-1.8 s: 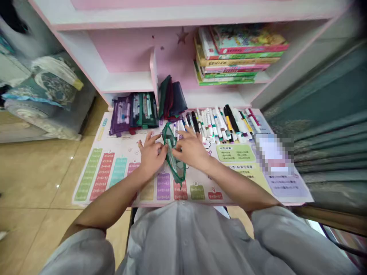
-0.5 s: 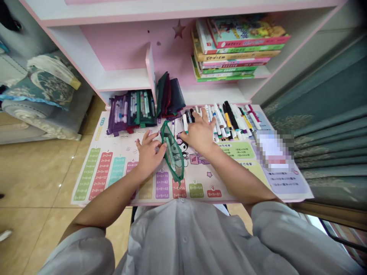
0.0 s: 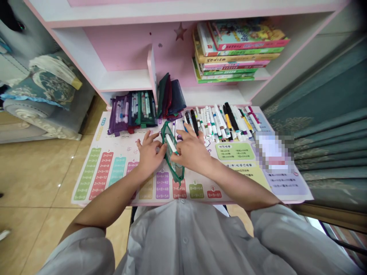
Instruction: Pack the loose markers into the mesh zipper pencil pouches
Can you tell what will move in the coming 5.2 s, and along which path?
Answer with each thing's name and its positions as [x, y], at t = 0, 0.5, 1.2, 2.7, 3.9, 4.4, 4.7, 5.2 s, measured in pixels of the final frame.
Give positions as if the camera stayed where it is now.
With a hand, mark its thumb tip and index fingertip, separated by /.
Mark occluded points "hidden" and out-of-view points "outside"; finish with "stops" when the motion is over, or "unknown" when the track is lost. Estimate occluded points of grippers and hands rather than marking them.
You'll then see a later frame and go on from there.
blue and white pen: [185, 124] [185, 124] [185, 128] [168, 146] [166, 148] stops
slim white marker: hidden [177, 127] [177, 127] [177, 127] [181, 128] [171, 136] [170, 142] [172, 150]
right hand: [174, 153]/[177, 156] [169, 156]/[172, 156] [186, 133]/[188, 129] [168, 153]/[171, 150] [184, 134]/[185, 136] [173, 148]/[174, 151] [170, 148]/[171, 150] [170, 141]/[173, 144]

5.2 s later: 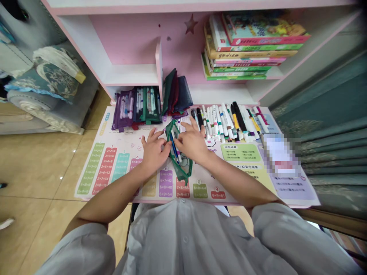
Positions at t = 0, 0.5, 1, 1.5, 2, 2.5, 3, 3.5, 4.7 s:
white marker with purple band: hidden [186, 123] [187, 125] [180, 135] [175, 140] [175, 145] [175, 145] [175, 145] hidden
white pen with dark tip: hidden hidden hidden hidden hidden hidden [181, 127] [182, 129] [172, 141]
right hand: [175, 138]/[177, 142] [181, 130]/[185, 130] [185, 132]/[187, 130] [182, 143]/[184, 146] [175, 150]/[177, 147] [179, 135]/[180, 139] [179, 131]/[183, 132] [182, 133]/[186, 131] [173, 152]/[174, 148]

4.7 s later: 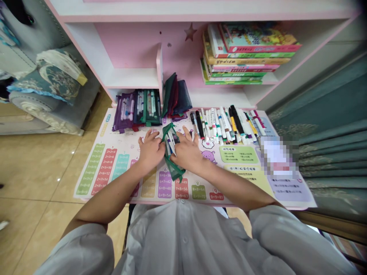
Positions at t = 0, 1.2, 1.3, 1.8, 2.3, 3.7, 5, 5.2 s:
green mesh zipper pouch: [174, 154] [172, 153] [172, 154] [165, 151] [161, 152] [162, 144] stops
left hand: [161, 143]/[163, 149] [160, 144]/[164, 145] [161, 144]/[164, 145] [152, 144]/[154, 143] [176, 146]/[172, 147] [184, 149]/[180, 154] stops
right hand: [172, 154]/[173, 149] [183, 126]/[175, 126] [182, 128]/[176, 128] [190, 140]/[188, 142] [188, 149]/[189, 152] [185, 156]/[187, 159] stops

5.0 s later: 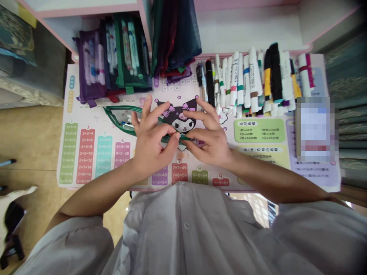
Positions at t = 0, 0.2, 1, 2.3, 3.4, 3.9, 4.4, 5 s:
green mesh zipper pouch: [146, 125] [146, 125] [146, 126] [150, 126] [154, 126] stops
left hand: [179, 134]/[172, 140] [177, 133]/[171, 140] [174, 132]/[169, 139] [163, 124]/[158, 131] [155, 121]/[151, 127] [153, 121]/[151, 126] [150, 120]/[149, 125] [146, 117]/[144, 122]
right hand: [184, 141]/[187, 142] [185, 140]/[187, 142] [184, 141]/[187, 141] [188, 138]/[193, 140] [193, 134]/[198, 138] [194, 133]/[200, 136] [195, 131]/[202, 136] [196, 132]/[203, 135]

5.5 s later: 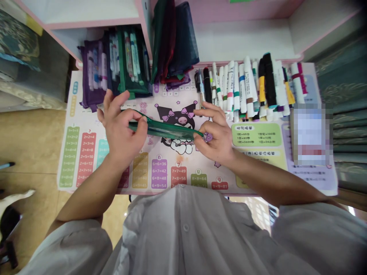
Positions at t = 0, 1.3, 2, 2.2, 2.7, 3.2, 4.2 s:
left hand: [144, 121]/[142, 123] [131, 112]/[128, 115] [124, 110]/[120, 112] [123, 110]/[120, 111] [119, 108]/[116, 108] [114, 107]/[111, 103] [138, 115]/[132, 99]

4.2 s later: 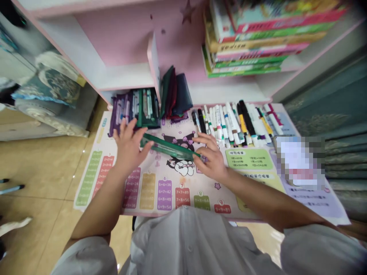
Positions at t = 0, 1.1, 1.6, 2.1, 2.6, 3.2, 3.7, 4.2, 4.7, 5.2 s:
green mesh zipper pouch: [169, 148] [112, 125] [117, 119] [122, 113] stops
green mesh zipper pouch: [166, 89] [166, 89] [166, 89] [166, 89] [166, 89] [164, 90] [163, 135] [167, 156] [166, 159] [178, 152]
left hand: [151, 142]/[147, 130] [104, 124]/[98, 121] unknown
right hand: [195, 154]/[197, 157] [190, 159]/[187, 157] [190, 158]/[188, 160] [184, 161]/[180, 162] [186, 160]/[183, 161] [187, 160]/[183, 160] [197, 151]/[196, 139] [170, 150]/[173, 149] [170, 155]/[172, 157] [196, 154]/[198, 146]

